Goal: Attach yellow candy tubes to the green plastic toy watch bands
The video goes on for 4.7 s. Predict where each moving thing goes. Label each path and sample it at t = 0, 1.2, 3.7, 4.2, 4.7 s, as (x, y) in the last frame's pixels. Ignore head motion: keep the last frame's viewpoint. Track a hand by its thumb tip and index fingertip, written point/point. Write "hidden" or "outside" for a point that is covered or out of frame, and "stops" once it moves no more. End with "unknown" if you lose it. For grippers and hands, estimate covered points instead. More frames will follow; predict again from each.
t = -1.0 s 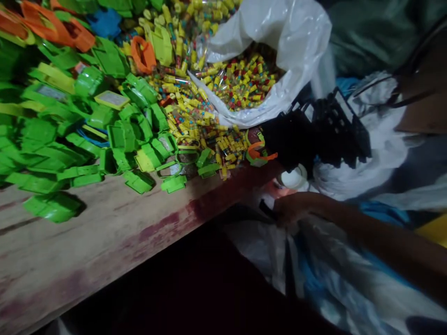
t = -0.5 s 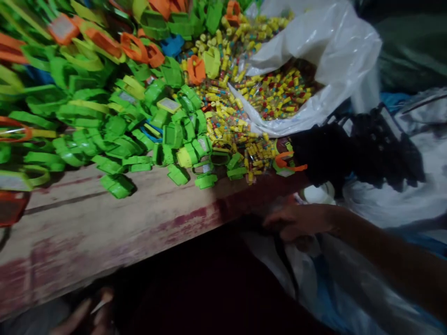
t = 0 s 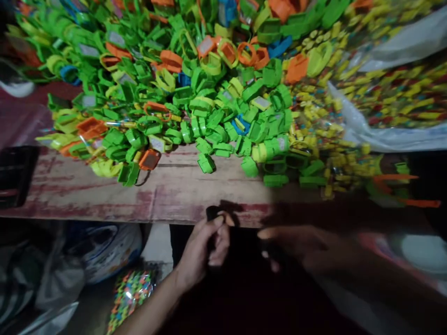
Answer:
left hand: (223, 216)/(229, 226) (265, 186)/(268, 194) (66, 325)/outside unknown
right hand: (303, 264)/(264, 239) (224, 245)/(225, 256) (185, 221)/(202, 240) unknown

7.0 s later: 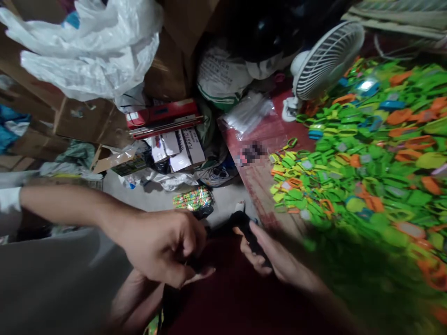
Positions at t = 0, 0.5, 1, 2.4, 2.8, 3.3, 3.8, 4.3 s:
black strap with buckle: (242, 223) (243, 230) (241, 235) (231, 230) (237, 236) (245, 237) (245, 235) (245, 225)
left hand: (193, 273)/(170, 268) (187, 215)/(183, 215) unknown
right hand: (245, 226)/(242, 247) (242, 260)/(241, 252) (231, 258)/(222, 237) (235, 241)/(232, 250) (245, 238)/(242, 245) (242, 247)/(244, 240) (249, 238)/(242, 236) (256, 232)/(247, 229)

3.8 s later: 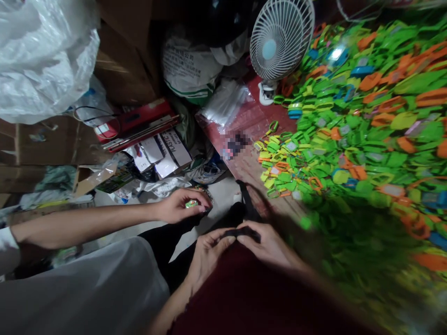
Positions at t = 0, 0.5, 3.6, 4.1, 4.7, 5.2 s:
black strap with buckle: (236, 233) (235, 223) outside (242, 229) (233, 233) (239, 229)
left hand: (205, 212)/(211, 211) (226, 229)/(224, 232) unknown
right hand: (240, 235)/(234, 233) (246, 228)/(238, 226) outside (268, 234)/(260, 225) (242, 243)/(228, 240) (251, 224)/(247, 229)

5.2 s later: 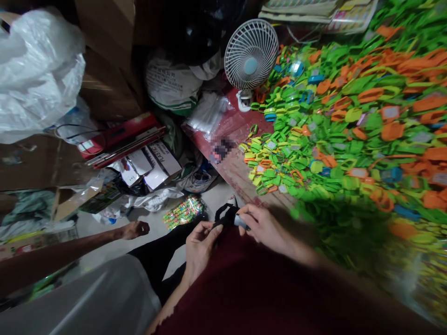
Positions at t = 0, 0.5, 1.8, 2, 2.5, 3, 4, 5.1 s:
black strap with buckle: (229, 220) (230, 226) (234, 233) (233, 234) (234, 236) (234, 237) stops
left hand: (225, 226)/(217, 229) (234, 235)/(228, 237) (236, 240)/(231, 240) (238, 243)/(231, 236) (233, 240)/(226, 240) (233, 243)/(226, 243) (225, 239)/(228, 233) (238, 223)/(258, 234)
right hand: (240, 214)/(237, 220) (238, 223)/(240, 236) (242, 229)/(244, 238) (240, 228)/(241, 236) (246, 241)/(239, 238) (243, 244)/(236, 247) (248, 242)/(242, 243) (241, 245)/(237, 245)

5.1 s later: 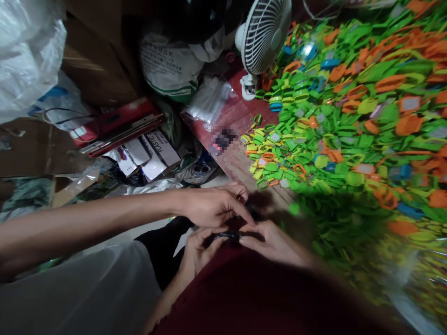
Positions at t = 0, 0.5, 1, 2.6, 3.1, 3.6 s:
black strap with buckle: (233, 235) (238, 235) (243, 239) (275, 238) (275, 247) (267, 253)
left hand: (240, 219)/(260, 232) (195, 194)/(199, 195) (213, 228)/(211, 226) (268, 251)/(266, 254) (265, 261)/(262, 264) (262, 264)/(255, 265)
right hand: (241, 241)/(236, 240) (243, 244)/(238, 232) (256, 247)/(250, 240) (289, 233)/(295, 242) (292, 249)/(295, 261) (289, 263)/(298, 276)

